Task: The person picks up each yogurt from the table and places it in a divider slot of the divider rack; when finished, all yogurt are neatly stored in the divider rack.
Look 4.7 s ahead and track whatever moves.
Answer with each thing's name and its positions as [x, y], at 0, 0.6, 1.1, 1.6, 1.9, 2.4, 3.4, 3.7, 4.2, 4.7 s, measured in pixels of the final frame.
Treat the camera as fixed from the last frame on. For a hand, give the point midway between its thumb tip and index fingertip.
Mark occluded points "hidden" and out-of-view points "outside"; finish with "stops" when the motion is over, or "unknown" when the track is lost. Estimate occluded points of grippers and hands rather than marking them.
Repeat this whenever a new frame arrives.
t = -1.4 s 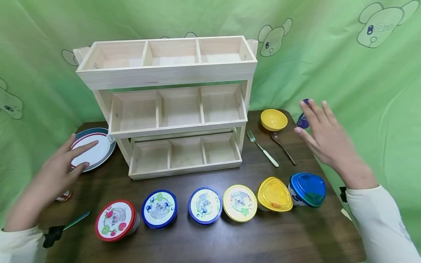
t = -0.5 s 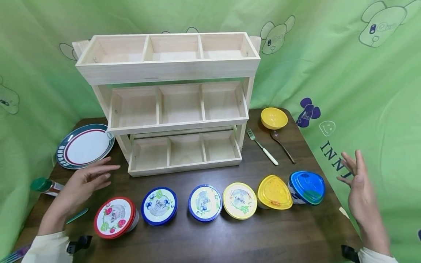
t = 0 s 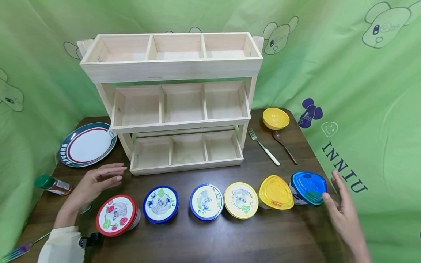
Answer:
yogurt cup with triangular blue lid: [309, 188] [309, 188] [307, 187] [308, 187] [311, 185] [321, 182] [319, 164] [317, 157] [308, 142] [293, 131]
left hand: [123, 174] [130, 171] [135, 171] stops
right hand: [336, 183] [322, 191] [318, 190] [317, 191] [322, 191] [335, 189] [332, 173] [330, 166] [321, 151] [306, 141]

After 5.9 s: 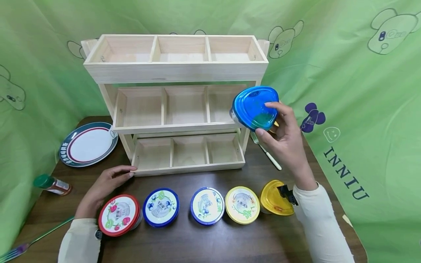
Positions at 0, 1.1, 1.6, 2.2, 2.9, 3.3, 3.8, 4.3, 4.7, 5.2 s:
yogurt cup with triangular blue lid: [255, 108] [240, 101] [239, 101] [237, 103] stops
right hand: [266, 117] [249, 106] [247, 105] [248, 101] [286, 96] [304, 109] [312, 139] [306, 162] [300, 180] [293, 194]

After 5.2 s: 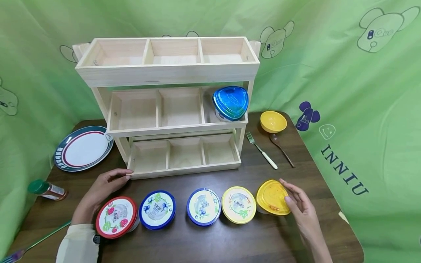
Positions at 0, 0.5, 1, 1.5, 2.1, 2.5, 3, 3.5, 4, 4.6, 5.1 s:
yogurt cup with triangular yellow lid: [273, 198] [272, 198] [274, 196] [280, 191] [286, 181] [287, 175] [290, 164] [288, 149] [279, 134] [265, 123] [244, 117]
right hand: [289, 192] [283, 198] [286, 195] [293, 190] [302, 181] [303, 174] [309, 163] [307, 148] [300, 131] [284, 119] [261, 112]

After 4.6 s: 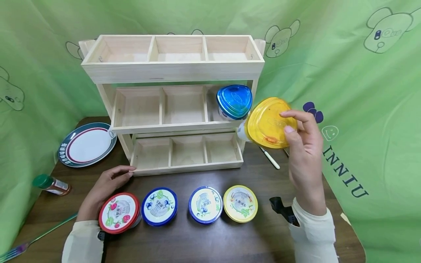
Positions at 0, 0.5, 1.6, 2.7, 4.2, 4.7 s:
yogurt cup with triangular yellow lid: [270, 123] [247, 116] [202, 104] [185, 101] [183, 105] [183, 105]
right hand: [288, 119] [265, 112] [215, 100] [194, 96] [208, 96] [253, 109]

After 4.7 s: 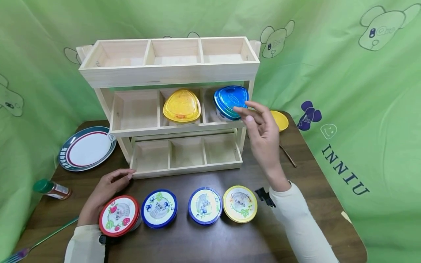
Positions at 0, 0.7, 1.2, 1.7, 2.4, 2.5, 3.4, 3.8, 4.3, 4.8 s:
round yogurt cup with yellow-rimmed white lid: [239, 204] [239, 204] [239, 204] [239, 204] [239, 204] [239, 204] [240, 202] [250, 191] [257, 172] [257, 155]
right hand: [249, 109] [277, 137] [277, 158] [270, 179] [260, 193] [257, 196] [251, 200] [262, 189] [271, 169] [273, 151]

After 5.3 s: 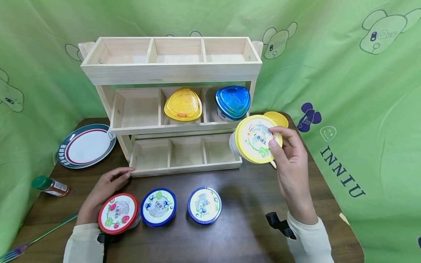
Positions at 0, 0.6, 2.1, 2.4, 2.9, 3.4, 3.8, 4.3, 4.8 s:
round yogurt cup with yellow-rimmed white lid: [258, 139] [236, 120] [144, 103] [135, 104] [128, 106] [127, 104] [128, 106] [134, 108] [134, 108]
right hand: [273, 134] [251, 114] [158, 95] [147, 97] [138, 101] [136, 99] [137, 101] [129, 111] [158, 113]

